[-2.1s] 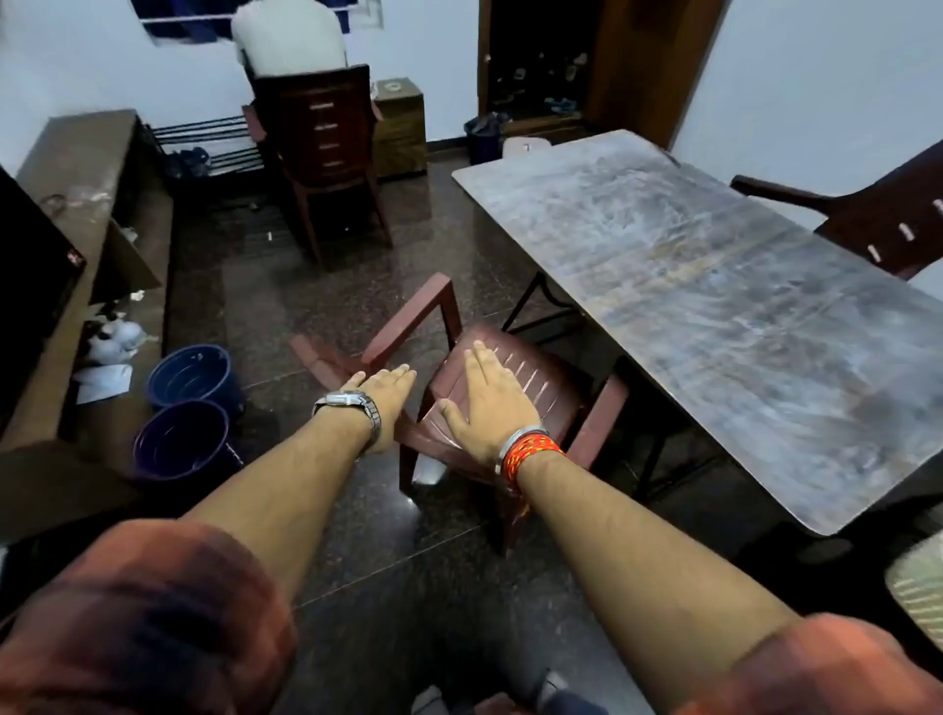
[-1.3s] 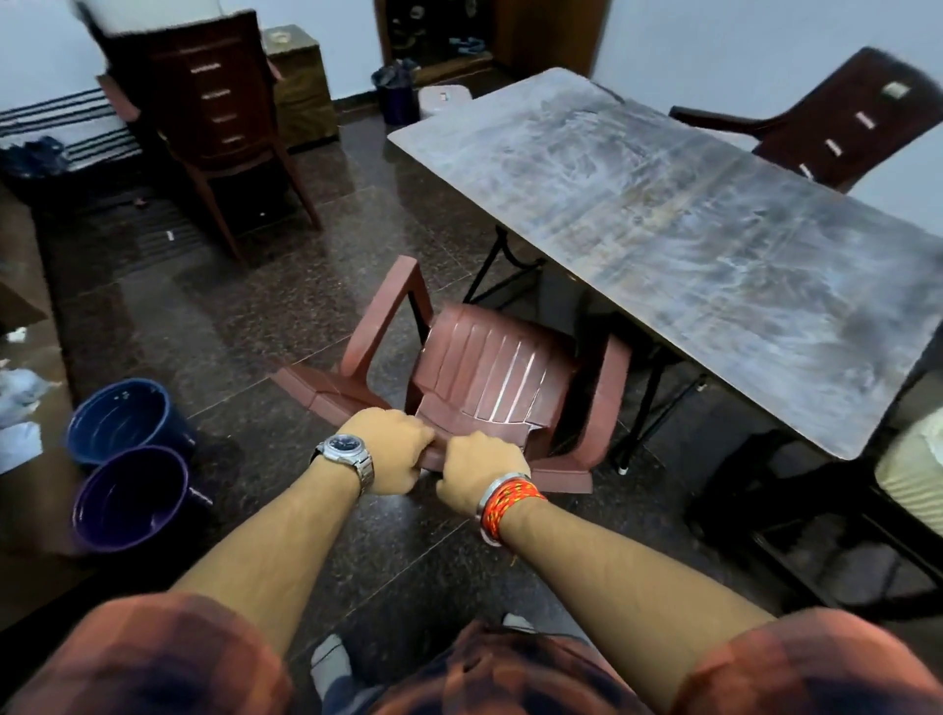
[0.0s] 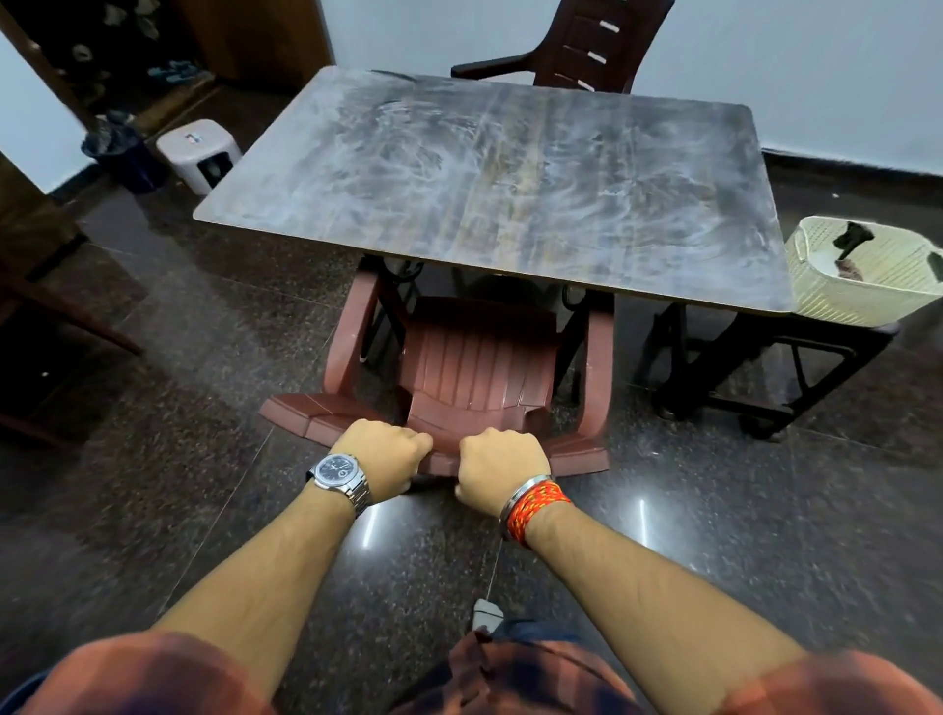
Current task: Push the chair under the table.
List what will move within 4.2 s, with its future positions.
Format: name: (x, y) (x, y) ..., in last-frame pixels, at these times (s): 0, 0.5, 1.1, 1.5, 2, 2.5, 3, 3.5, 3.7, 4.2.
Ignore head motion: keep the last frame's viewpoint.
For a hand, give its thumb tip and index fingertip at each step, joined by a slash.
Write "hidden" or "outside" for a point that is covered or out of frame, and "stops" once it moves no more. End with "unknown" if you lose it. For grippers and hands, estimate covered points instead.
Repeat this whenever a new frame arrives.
maroon plastic armchair: (471, 392) (455, 358) (442, 353) (441, 348) (440, 348) (468, 317) stops
left hand: (409, 458)/(416, 446) (406, 401)/(411, 395) (366, 415)/(379, 395) (338, 401)/(358, 385) (333, 392)/(351, 379) (325, 341)/(341, 306) (131, 233)/(117, 194) (95, 122)/(80, 86) (106, 105)/(95, 74) (176, 52)/(183, 25)
right hand: (458, 464)/(470, 452) (447, 412)/(459, 401) (444, 409)/(456, 395) (457, 383)/(459, 378) (447, 386)/(452, 376) (327, 337)/(355, 317) (181, 239)/(194, 192) (149, 132)/(168, 101) (150, 113)/(171, 88) (205, 54)/(230, 37)

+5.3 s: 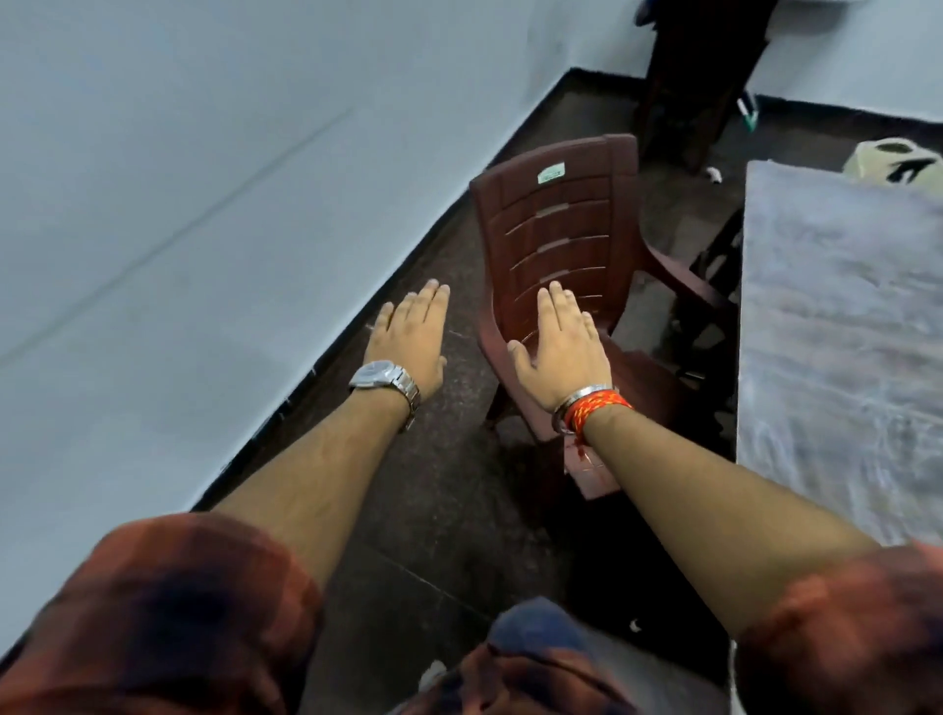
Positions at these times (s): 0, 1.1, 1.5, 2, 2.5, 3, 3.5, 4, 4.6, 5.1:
maroon plastic armchair with sticker: (589, 302) (589, 302) (589, 302) (580, 292) (568, 280) (582, 291) (594, 322) (585, 324) (621, 343) (632, 346)
left hand: (439, 352)/(437, 278) (509, 153)/(553, 134) (551, 165)/(593, 154) (562, 163)/(578, 180) (541, 161)/(543, 168) (533, 175)/(532, 184) (533, 206)/(543, 212) (534, 207)/(534, 204) (573, 224)/(574, 232) (580, 222)/(582, 231)
right hand: (516, 343)/(546, 290) (514, 152)/(556, 162) (520, 163)/(559, 180) (535, 167)/(557, 187) (512, 173)/(511, 182) (502, 195)/(498, 207) (519, 238)/(524, 246) (502, 245)/(503, 250) (545, 265)/(549, 271) (555, 270)/(560, 275)

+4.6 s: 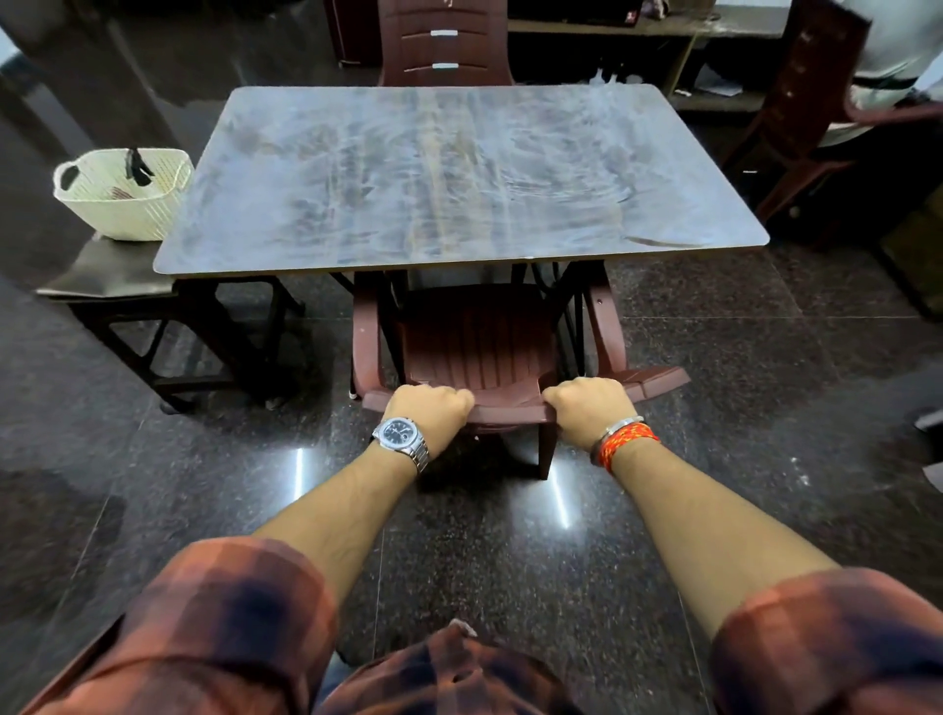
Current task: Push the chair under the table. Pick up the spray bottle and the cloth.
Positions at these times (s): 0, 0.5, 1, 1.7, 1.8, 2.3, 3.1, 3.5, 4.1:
maroon plastic armchair with sticker: (486, 369) (484, 359) (481, 357) (560, 371) stops
white spray bottle with black trigger: (139, 172) (139, 172) (139, 172) (139, 172) (139, 172) (139, 172) (139, 172) (139, 172) (79, 142)
left hand: (451, 402)/(454, 403) (439, 397)/(447, 393) (445, 414)/(448, 400) (152, 340)/(138, 308) (104, 323)/(88, 290) (32, 284)/(12, 257) (95, 194)/(83, 173) (143, 192)/(142, 165) (93, 132)/(96, 146)
right hand: (561, 404)/(553, 404) (555, 394)/(543, 393) (513, 417)/(531, 395) (200, 325)/(217, 289) (152, 313)/(166, 270) (70, 257)/(89, 222) (97, 164)/(120, 161) (150, 171)/(157, 171) (147, 180)/(145, 178)

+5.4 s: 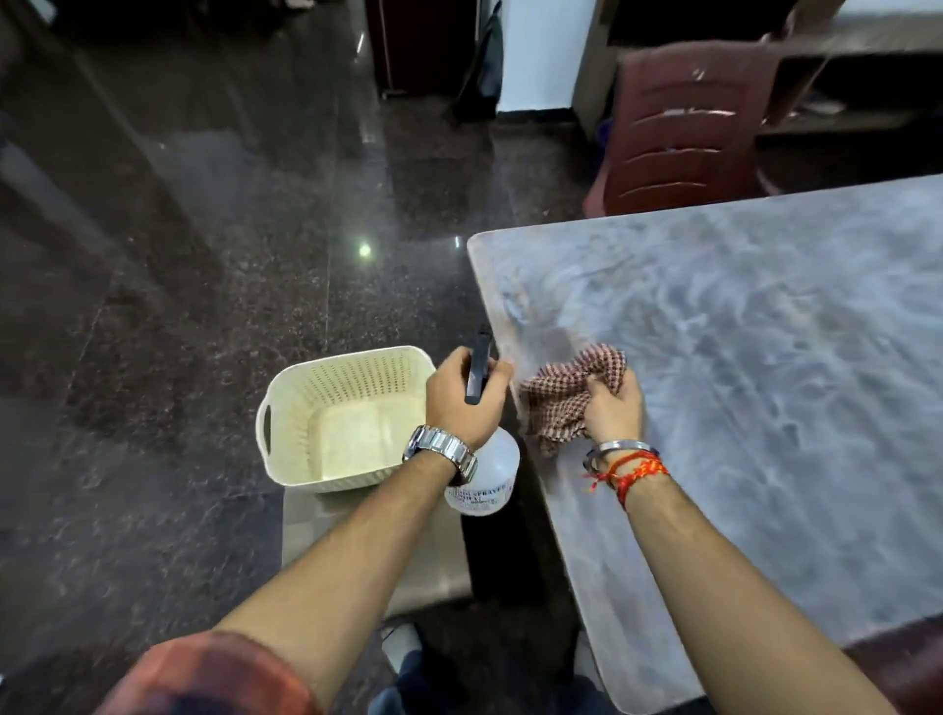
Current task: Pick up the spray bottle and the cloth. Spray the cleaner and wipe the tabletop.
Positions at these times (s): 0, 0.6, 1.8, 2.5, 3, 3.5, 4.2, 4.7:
white spray bottle with black trigger: (480, 450) (662, 541) (721, 459) (691, 407) (727, 400) (689, 415) (592, 385) (577, 310)
red checkered cloth: (567, 391) (691, 450) (708, 393) (718, 349) (727, 346) (708, 352) (549, 322) (518, 236)
left hand: (506, 359)/(493, 374) (663, 436)/(653, 451) (726, 385)/(695, 388) (705, 350)/(685, 349) (742, 348)/(718, 347) (689, 348)/(672, 352) (575, 323)/(568, 334) (570, 260)/(545, 271)
right hand: (594, 382)/(600, 367) (676, 521)/(669, 460) (664, 419)/(656, 379) (664, 366)/(665, 333) (679, 375)/(662, 339) (666, 366)/(664, 339) (535, 369)/(512, 339) (501, 249)/(493, 227)

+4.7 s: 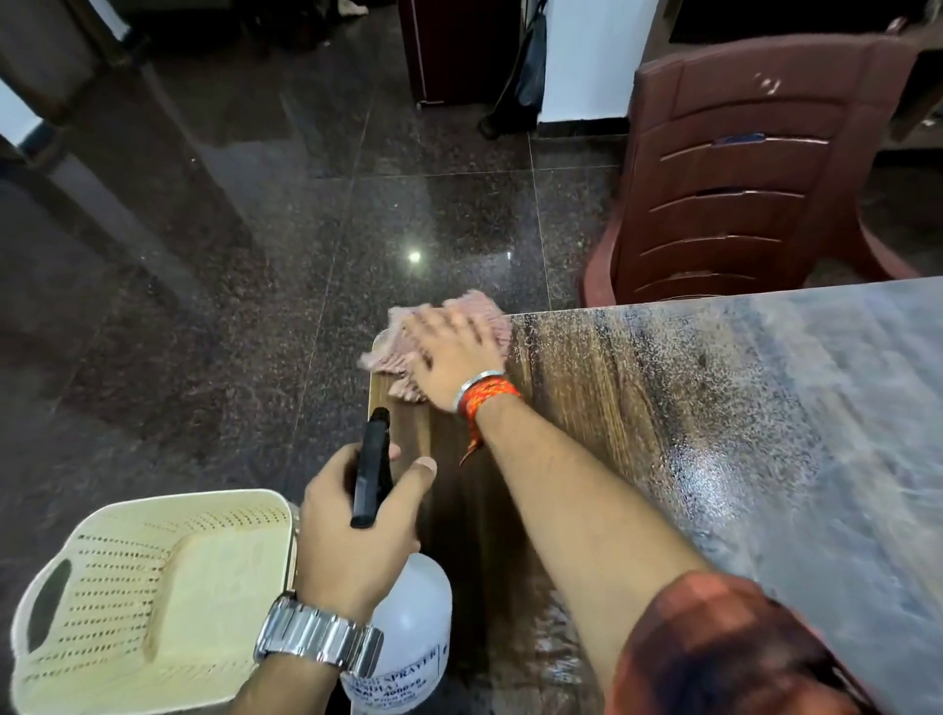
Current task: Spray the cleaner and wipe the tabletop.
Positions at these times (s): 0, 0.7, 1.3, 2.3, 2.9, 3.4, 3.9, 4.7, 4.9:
white spray bottle with black trigger: (395, 597) (432, 666) outside hidden hidden hidden hidden hidden hidden
red checkered cloth: (438, 339) (488, 491) (530, 702) outside outside outside outside outside outside
left hand: (428, 459)/(404, 455) (481, 519)/(442, 547) outside unknown
right hand: (415, 355)/(414, 317) (446, 591)/(429, 526) outside outside outside outside outside outside outside

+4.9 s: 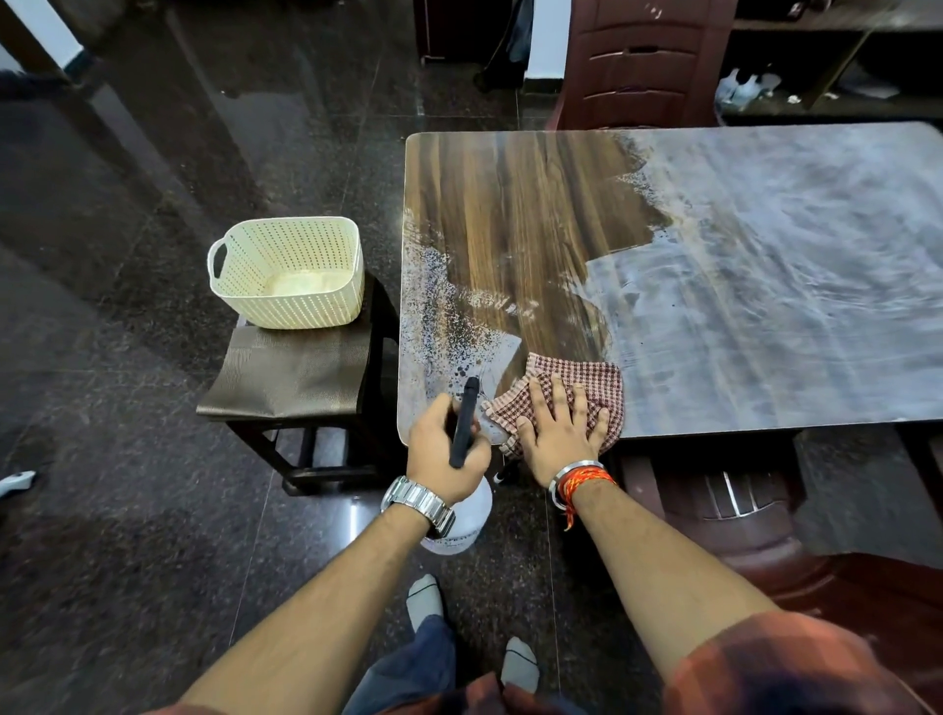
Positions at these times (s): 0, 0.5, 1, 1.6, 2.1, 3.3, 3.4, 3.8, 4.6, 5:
white spray bottle with black trigger: (460, 494) (451, 489) (400, 457) (403, 401) (434, 311) (520, 318) (533, 322) (596, 340) (710, 298) (703, 273)
red checkered cloth: (557, 401) (551, 399) (504, 340) (470, 289) (454, 227) (620, 378) (541, 398) (729, 373) stops
left hand: (480, 436)/(467, 430) (478, 428)/(464, 422) (435, 390)/(420, 388) (431, 338)/(413, 337) (442, 262)/(418, 268) (557, 266)/(537, 264) (569, 270)/(552, 267) (638, 287)/(634, 282) (751, 254)/(746, 249) (748, 235)/(750, 225)
right hand: (525, 418)/(535, 378) (514, 416)/(529, 375) (486, 355)/(485, 327) (448, 302)/(450, 275) (435, 238)/(432, 220) (575, 394)/(591, 368) (496, 421)/(497, 393) (703, 368)/(722, 341) (690, 376)/(705, 353) (689, 374)/(708, 349)

